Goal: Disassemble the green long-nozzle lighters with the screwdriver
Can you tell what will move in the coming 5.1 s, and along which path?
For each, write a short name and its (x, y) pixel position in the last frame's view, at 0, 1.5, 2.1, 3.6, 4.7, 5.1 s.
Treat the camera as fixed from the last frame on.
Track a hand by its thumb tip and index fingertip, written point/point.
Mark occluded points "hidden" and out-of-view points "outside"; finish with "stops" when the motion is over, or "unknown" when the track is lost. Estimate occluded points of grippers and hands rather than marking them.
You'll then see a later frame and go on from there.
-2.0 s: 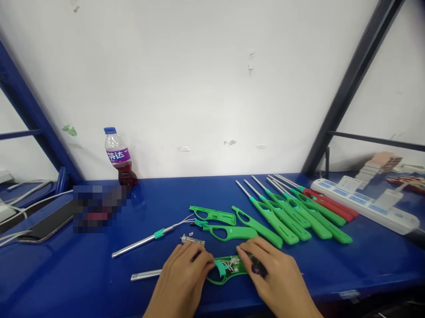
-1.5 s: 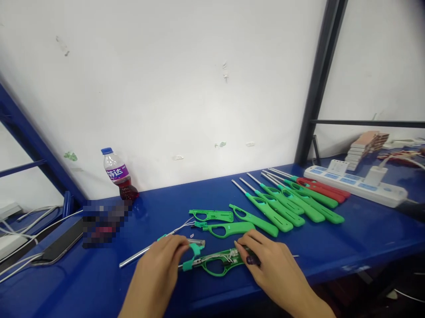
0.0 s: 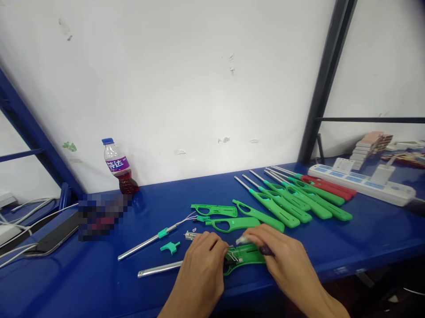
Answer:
purple-handled screwdriver: (266, 250) (258, 256) stops
left hand: (220, 247)/(230, 256) (215, 248)/(227, 253) (213, 252)/(230, 254) (222, 245)/(229, 239) (219, 246)/(227, 252) (219, 247)/(227, 253)
right hand: (261, 236)/(246, 237) (243, 243)/(232, 242) (246, 246)/(231, 242) (245, 241)/(231, 238) stops

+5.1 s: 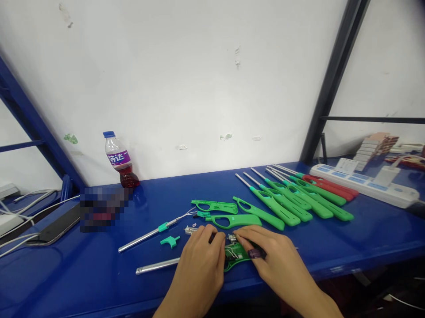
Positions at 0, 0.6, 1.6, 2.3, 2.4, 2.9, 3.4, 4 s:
green lighter casing half: (233, 256) (233, 256) (229, 256) (228, 256) (228, 256) (227, 255) (224, 255) (223, 255)
metal lighter nozzle with wires: (167, 263) (167, 263) (148, 267) (141, 271) (139, 271) (169, 258) (196, 244) (182, 228)
left hand: (218, 242)/(226, 249) (219, 241)/(226, 249) (195, 258)/(212, 253) (181, 257)/(212, 248) (184, 255)/(211, 249) (186, 253)/(209, 251) (188, 243)/(203, 249) (177, 231)/(186, 226)

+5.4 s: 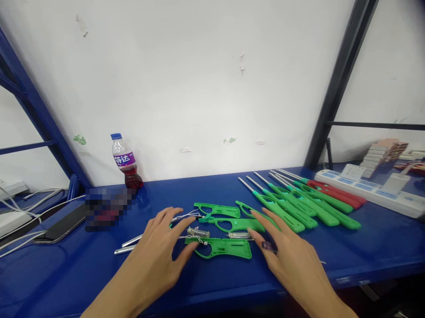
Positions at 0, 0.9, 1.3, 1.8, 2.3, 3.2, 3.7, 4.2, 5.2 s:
purple-handled screwdriver: (268, 246) (252, 191) (262, 201) (246, 193) (223, 186) (232, 183) (235, 180) (236, 175) (237, 163)
green lighter casing half: (220, 247) (204, 223) (199, 221) stops
clear lighter fuel tank: (240, 235) (234, 232) (234, 231) (231, 228) stops
metal lighter nozzle with wires: (130, 249) (133, 228) (124, 231) stops
green long-nozzle lighter: (276, 210) (274, 203) (259, 197) (239, 187) (195, 179) (205, 183) (207, 179) (203, 186) (202, 191)
left hand: (192, 242)/(195, 219) (187, 222)/(192, 201) (238, 251)/(246, 238) (214, 208)/(231, 194) (189, 190)/(189, 180) (192, 196)/(191, 188) (194, 193)/(192, 186) (196, 193)/(197, 176) (199, 195)/(194, 186)
right hand: (256, 232)/(251, 214) (248, 189)/(250, 190) (260, 200)/(264, 199) (241, 189)/(241, 188) (214, 184)/(212, 178) (230, 182)/(219, 178) (238, 176)/(223, 169) (228, 186)/(214, 176) (228, 165)/(227, 160)

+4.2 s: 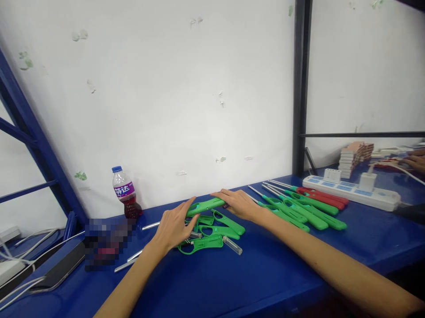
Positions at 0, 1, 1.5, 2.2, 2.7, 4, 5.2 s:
purple-handled screwdriver: (230, 192) (229, 181) (228, 181) (227, 185) stops
left hand: (196, 214)/(196, 197) (199, 216)/(194, 208) (200, 216)/(195, 206) stops
right hand: (225, 203)/(211, 195) (221, 184)/(220, 180) (220, 186)/(221, 182) (224, 185)/(217, 181) (225, 182)/(219, 180) (223, 186)/(221, 183) (221, 188)/(220, 186)

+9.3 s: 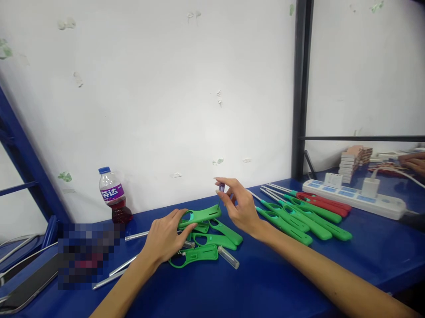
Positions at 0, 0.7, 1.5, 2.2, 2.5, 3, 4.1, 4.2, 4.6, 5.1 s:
purple-handled screwdriver: (222, 187) (221, 186) (230, 182) (249, 212) (251, 213) (253, 213) (224, 200) (226, 197) (231, 189) hidden
green long-nozzle lighter: (197, 216) (196, 217) (197, 216) (191, 215) (190, 215) (192, 212) (193, 210) (195, 208) (201, 204) (199, 206)
left hand: (193, 223)/(188, 212) (192, 223)/(188, 211) (192, 222)/(189, 212) (189, 219)/(185, 212) (189, 219)/(183, 213) (188, 218)/(183, 209) (189, 217)/(184, 204) (187, 217)/(186, 203) (191, 219)/(191, 218) (188, 217)/(191, 208)
right hand: (220, 193)/(215, 182) (221, 191)/(216, 182) (227, 187)/(221, 174) (214, 211)/(208, 204) (218, 216)/(212, 206) (213, 209)/(209, 199) (208, 202)/(208, 205) (210, 197)/(210, 203) (218, 186)/(218, 194) (216, 191)/(213, 194)

